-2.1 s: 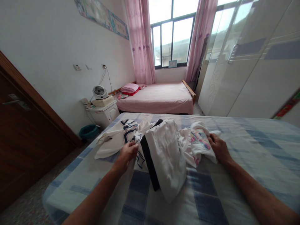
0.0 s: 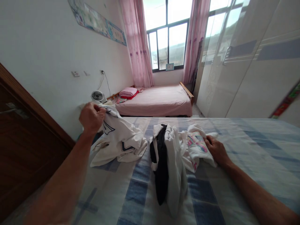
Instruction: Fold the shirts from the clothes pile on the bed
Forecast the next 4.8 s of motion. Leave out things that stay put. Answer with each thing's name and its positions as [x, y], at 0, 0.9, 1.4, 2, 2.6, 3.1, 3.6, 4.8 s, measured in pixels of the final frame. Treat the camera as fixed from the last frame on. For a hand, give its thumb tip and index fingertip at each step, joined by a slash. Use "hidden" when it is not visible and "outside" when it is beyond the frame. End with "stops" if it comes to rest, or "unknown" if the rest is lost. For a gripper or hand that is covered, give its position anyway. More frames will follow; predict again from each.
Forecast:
white garment with blue outline print: [122, 134] [126, 145] [126, 145] [126, 145] [126, 145] [126, 145] hidden hidden
black garment: [160, 166] [147, 123] [145, 127] [142, 131] stops
light grey shirt with black script: [176, 167] [176, 167] [176, 167] [180, 159] [168, 148] [104, 110] [114, 137] [104, 140]
left hand: [102, 109]/[99, 110] [119, 99]/[120, 99] unknown

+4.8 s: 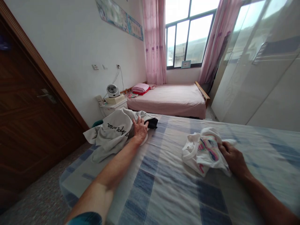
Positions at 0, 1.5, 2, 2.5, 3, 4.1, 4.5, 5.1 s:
white T-shirt with colourful print: [205, 152] [131, 120] [130, 134] [132, 134] [132, 134] [146, 135] [153, 157] [152, 152]
left hand: [147, 128]/[149, 123] [120, 87]/[123, 89] [135, 136]/[137, 132] [134, 132]/[135, 132] [131, 132]/[132, 134] [160, 106]/[159, 106] [150, 149]/[151, 147] [125, 137]/[127, 136]

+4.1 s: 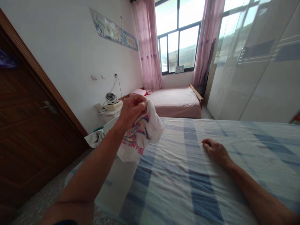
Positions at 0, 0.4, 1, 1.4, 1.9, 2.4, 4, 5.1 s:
black garment: [149, 128] [149, 128] [149, 128] [149, 128] [149, 128] [149, 128] [146, 121] [146, 124]
white T-shirt with colourful print: [140, 131] [149, 154] [148, 150] [190, 143] [185, 159] [182, 160] [185, 165] [184, 162]
left hand: [148, 106]/[148, 106] [145, 146]/[147, 145] [123, 137]/[125, 136] [142, 153]/[142, 156] [159, 151]/[160, 148] [158, 149]/[159, 152] [152, 127]/[151, 125] [160, 173]/[163, 170]
right hand: [204, 145]/[201, 145] [189, 148]/[186, 150] [184, 138]/[183, 138] [250, 143]/[250, 143] [225, 150]/[224, 146] [232, 151]/[233, 148] [236, 151]/[236, 150] [214, 143]/[215, 143]

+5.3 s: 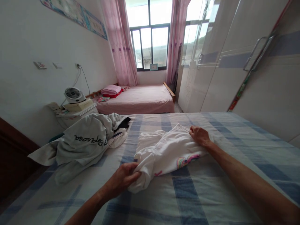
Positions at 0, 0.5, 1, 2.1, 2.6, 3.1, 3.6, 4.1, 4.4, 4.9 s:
white T-shirt with colourful print: [166, 153] [167, 153] [168, 117] [169, 145] [171, 147] [169, 149] [171, 144] [168, 139] [169, 140] [166, 139]
left hand: [142, 174]/[145, 173] [134, 167]/[139, 162] [127, 90]/[129, 89] [134, 132]/[132, 132] [139, 120]/[140, 122] [139, 121]/[138, 123] [146, 116]/[144, 118] [138, 107]/[136, 106] [142, 125]/[143, 123] [141, 158]/[147, 153]
right hand: [191, 131]/[190, 131] [197, 124]/[196, 123] [217, 88]/[217, 86] [210, 131]/[209, 132] [200, 120]/[198, 118] [199, 121]/[201, 123] [202, 108]/[202, 109] [198, 105]/[199, 104] [197, 119]/[196, 118] [211, 140]/[209, 138]

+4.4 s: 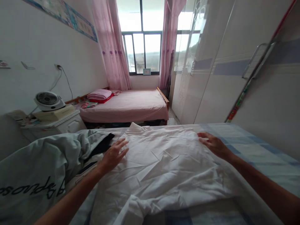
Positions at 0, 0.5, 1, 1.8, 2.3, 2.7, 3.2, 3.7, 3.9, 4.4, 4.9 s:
white T-shirt with colourful print: [164, 170] [160, 170] [169, 182] [168, 180] [168, 180] [165, 172] [162, 169] [162, 175] [162, 175] [162, 171] [162, 167]
left hand: [128, 149]/[129, 143] [119, 220]/[129, 206] outside [136, 162]/[136, 153] [126, 136]/[125, 135] unknown
right hand: [200, 138]/[197, 136] [224, 174]/[219, 168] unknown

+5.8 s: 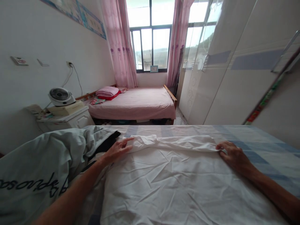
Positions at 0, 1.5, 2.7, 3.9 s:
left hand: [132, 149]/[136, 140] [124, 145]/[124, 148] [130, 132]/[130, 134] [134, 145]/[134, 145]
right hand: [221, 152]/[217, 150] [224, 156]/[222, 155] [211, 135]/[209, 135] [214, 147]/[216, 148]

